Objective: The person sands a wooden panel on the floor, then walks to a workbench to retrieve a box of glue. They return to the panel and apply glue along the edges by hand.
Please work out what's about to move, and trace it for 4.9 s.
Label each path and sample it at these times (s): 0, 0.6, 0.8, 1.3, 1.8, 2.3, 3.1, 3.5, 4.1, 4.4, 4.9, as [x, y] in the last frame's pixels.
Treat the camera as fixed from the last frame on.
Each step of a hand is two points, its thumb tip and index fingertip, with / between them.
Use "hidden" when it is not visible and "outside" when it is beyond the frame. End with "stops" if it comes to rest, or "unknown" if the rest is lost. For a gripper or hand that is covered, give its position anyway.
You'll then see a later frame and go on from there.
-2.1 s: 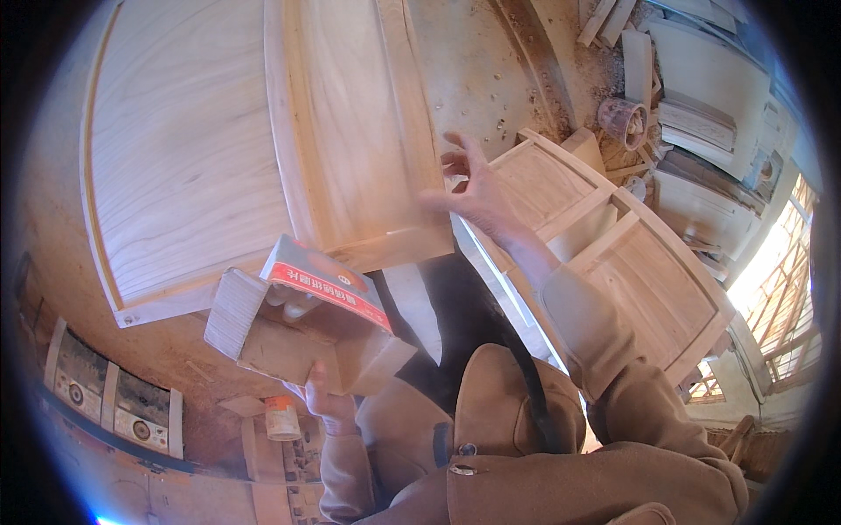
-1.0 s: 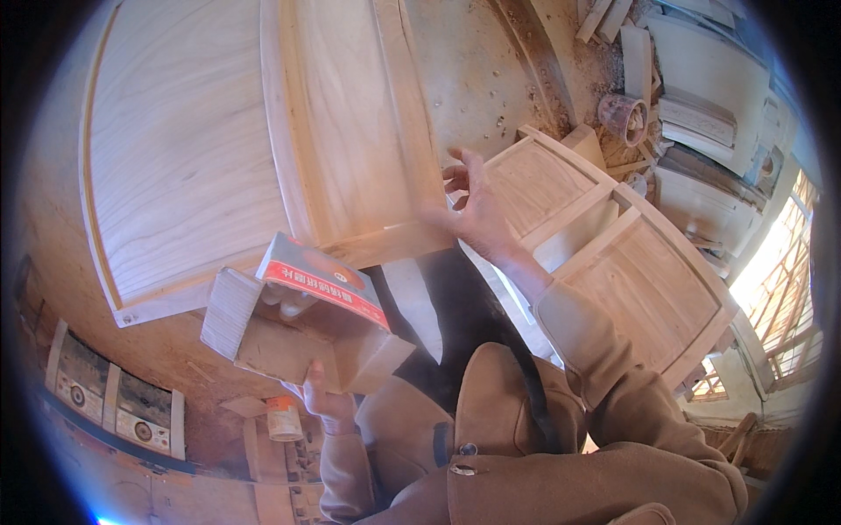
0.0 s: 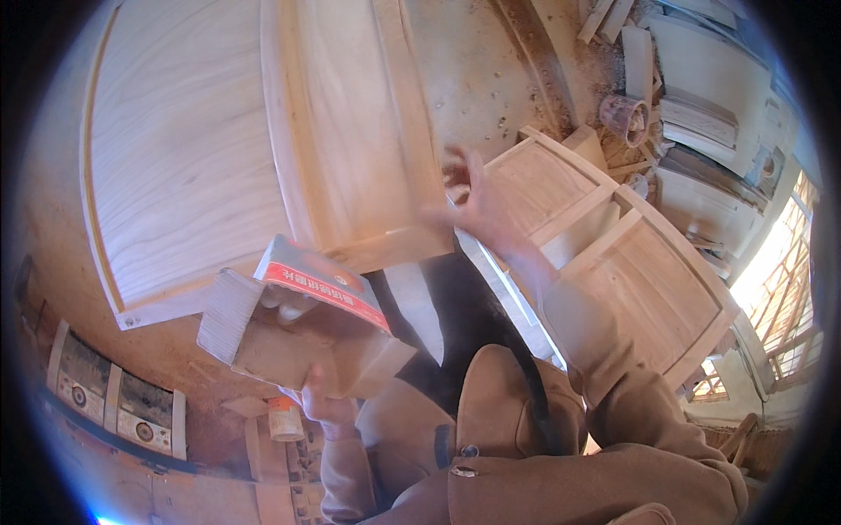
open cardboard box with red stripe: [304, 322] [283, 289] [291, 285] [289, 291] [290, 301] stops
small white glue bottle: [293, 308] [301, 271] [306, 267] [300, 276] [279, 283] [280, 284] [278, 287] stops
left hand: [314, 370]/[290, 344] [328, 345]/[303, 329] [316, 346]/[291, 334] [322, 348]/[288, 332] [317, 356]/[280, 344] [321, 350]/[281, 344] [316, 362]/[281, 347] [332, 348]/[283, 349] [330, 349]/[280, 352] stops
right hand: [424, 211]/[453, 149] [341, 334]/[338, 322] [318, 339]/[327, 337] [327, 353]/[331, 345] [444, 163]/[456, 169] [433, 142]/[450, 147] [411, 81]/[444, 91] [419, 134]/[450, 123] [405, 83]/[433, 89] [411, 107]/[433, 105] [423, 135]/[443, 129]

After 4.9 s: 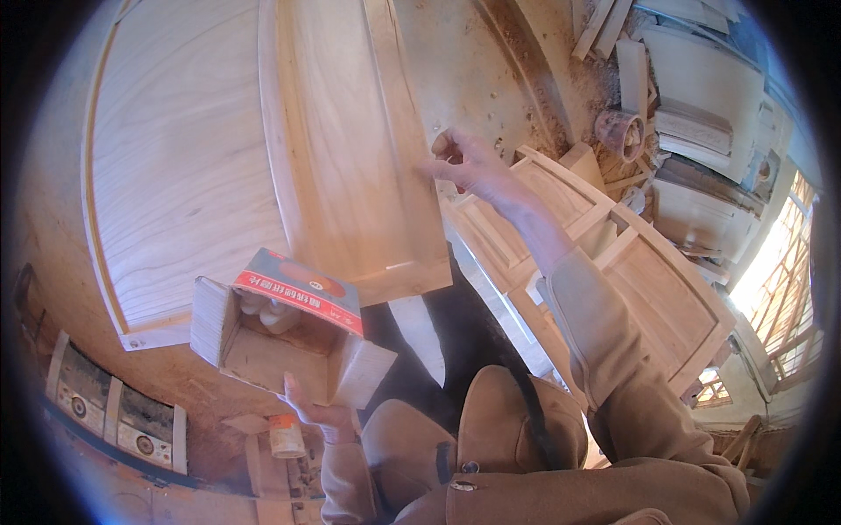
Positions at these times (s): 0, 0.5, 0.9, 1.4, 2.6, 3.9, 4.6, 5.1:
open cardboard box with red stripe: [289, 328] [289, 329] [290, 329] [290, 331] [279, 306] [268, 320] stops
small white glue bottle: [277, 315] [277, 316] [278, 316] [280, 319] [295, 291] [485, 275] [485, 265] [481, 247]
left hand: [332, 375]/[282, 376] [335, 373]/[284, 378] [341, 370]/[283, 376] [332, 375]/[286, 378] [306, 360]/[292, 341] [295, 368]/[270, 356] [299, 368]/[272, 356] [303, 367]/[272, 359]
right hand: [421, 168]/[440, 161] [426, 180]/[444, 166] [419, 186]/[439, 161] [401, 131]/[426, 111] [328, 303]/[316, 273] [477, 280]/[475, 264] [475, 269]/[475, 258] [472, 252]/[470, 238]

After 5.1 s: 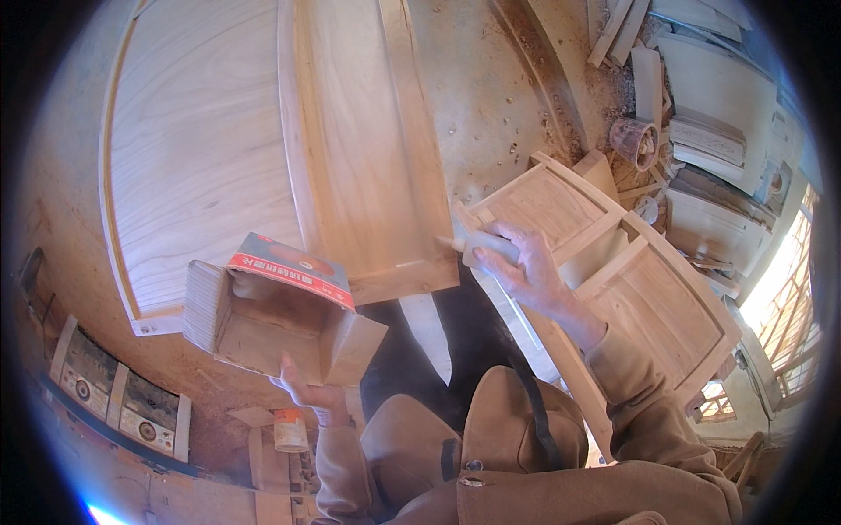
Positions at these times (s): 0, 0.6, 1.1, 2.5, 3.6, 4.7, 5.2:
small white glue bottle: [489, 249] [484, 224] [481, 197] [495, 270] [492, 220] [490, 176] [484, 153]
left hand: [310, 359]/[281, 350] [303, 364]/[283, 348] [307, 367]/[286, 350] [293, 369]/[279, 347] [308, 361]/[282, 352] [316, 361]/[282, 357] [317, 360]/[281, 358]
right hand: [480, 253]/[478, 240] [475, 223]/[476, 214] [471, 197]/[474, 194] [485, 270]/[484, 268] [489, 221]/[484, 211] [483, 172]/[482, 169] [475, 147]/[478, 150]

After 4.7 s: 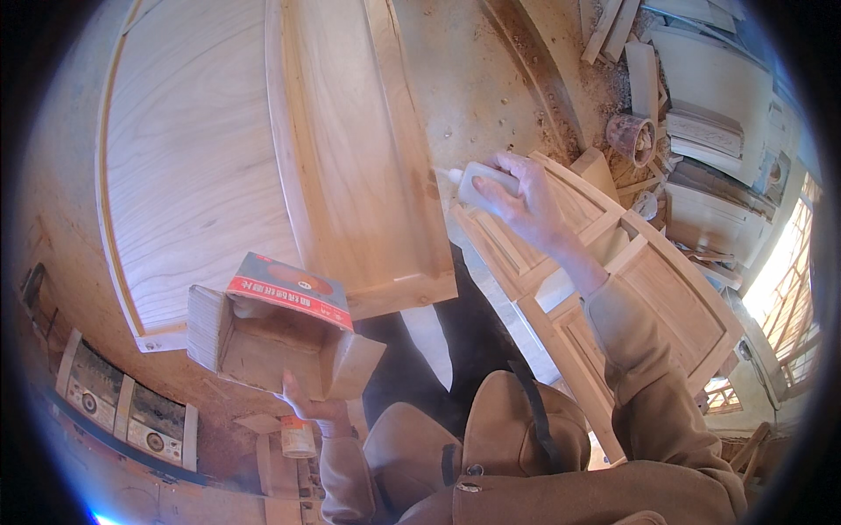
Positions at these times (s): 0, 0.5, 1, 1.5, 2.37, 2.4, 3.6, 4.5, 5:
open cardboard box with red stripe: [280, 329] [281, 331] [281, 332] [278, 330] [253, 310] [248, 310] [242, 168] [287, 172] [285, 174]
small white glue bottle: [485, 185] [479, 163] [472, 145] [486, 187] [282, 348] [270, 349] [237, 161] [278, 155] [278, 158]
left hand: [319, 373]/[286, 370] [320, 372]/[285, 372] [315, 382]/[287, 371] [311, 388]/[286, 368] [289, 370]/[271, 353] [287, 371]/[270, 353] [244, 222]/[240, 196] [279, 223]/[276, 208] [280, 229]/[265, 203]
right hand: [478, 182]/[477, 179] [469, 157]/[472, 159] [464, 139]/[466, 143] [479, 186]/[481, 182] [323, 360]/[310, 324] [304, 368]/[289, 332] [269, 201]/[275, 188] [418, 198]/[436, 209] [448, 183]/[451, 191]

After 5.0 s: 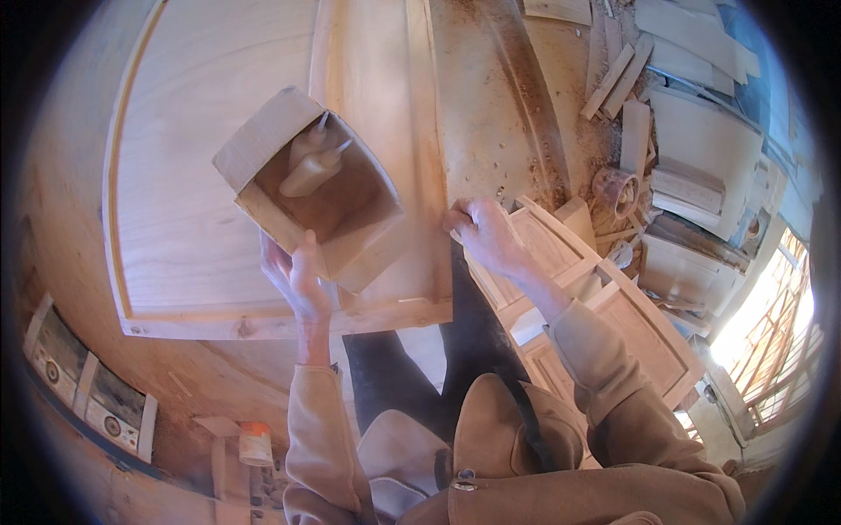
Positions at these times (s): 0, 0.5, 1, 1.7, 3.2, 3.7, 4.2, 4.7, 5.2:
open cardboard box with red stripe: [315, 189] [312, 189] [311, 190] [310, 191] [305, 184] [297, 186] [306, 201] [305, 204] [303, 207]
small white glue bottle: [311, 172] [309, 173] [308, 175] [307, 177] [312, 176] [308, 176] [305, 182] stops
left hand: [305, 239]/[291, 211] [305, 237]/[291, 215] [303, 239]/[293, 220] [302, 242]/[293, 224] [306, 240]/[301, 218] [299, 247]/[287, 226] [299, 249]/[285, 232] [297, 258]/[292, 239] [300, 260]/[288, 243]
right hand: [453, 220]/[454, 228] [452, 188]/[460, 201] [441, 201]/[456, 216] [448, 161]/[462, 184] [327, 228]/[328, 225] [321, 233]/[326, 231] [450, 157]/[458, 169] [435, 144]/[455, 158] [426, 113]/[448, 124]

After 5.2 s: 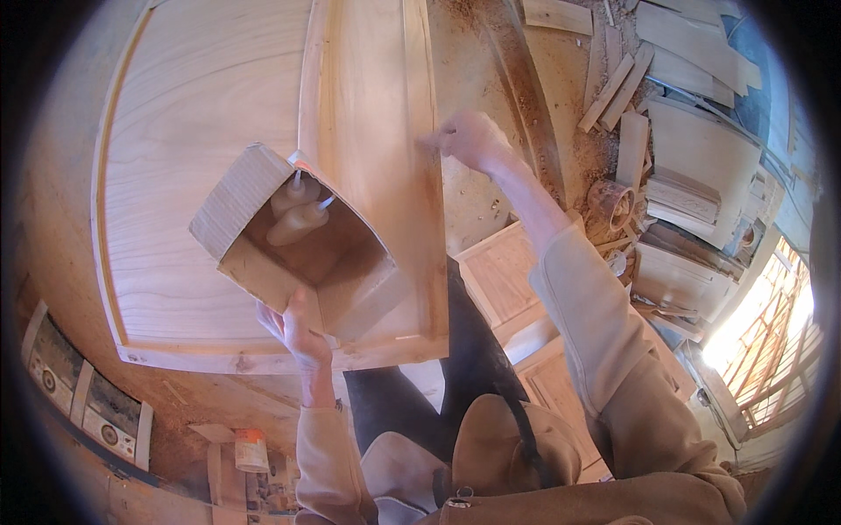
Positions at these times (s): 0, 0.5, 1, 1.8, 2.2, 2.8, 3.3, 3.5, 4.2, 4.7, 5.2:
open cardboard box with red stripe: [297, 241] [296, 247] [295, 251] [295, 251] [295, 250] [297, 246] [286, 225] [281, 226] [292, 244] [286, 248] [285, 249]
small white glue bottle: [298, 222] [295, 226] [290, 229] [290, 230] [291, 228] [294, 225] [303, 210] [294, 210] [285, 222] stops
left hand: [295, 298]/[282, 278] [290, 300]/[274, 280] [281, 305]/[268, 284] [279, 304]/[265, 283] [286, 304]/[268, 282] [295, 303]/[273, 281] [302, 287]/[291, 268] [296, 293]/[284, 268] [286, 299]/[282, 282] [289, 307]/[271, 289] [281, 311]/[278, 293]
right hand: [423, 139]/[446, 149] [425, 166]/[448, 163] [424, 124]/[442, 129] [419, 112]/[438, 118] [428, 145]/[444, 146] [433, 153]/[448, 151] [310, 273]/[314, 271] [299, 277]/[304, 278] [439, 173]/[445, 186] [433, 142]/[449, 156] [424, 118]/[449, 137]

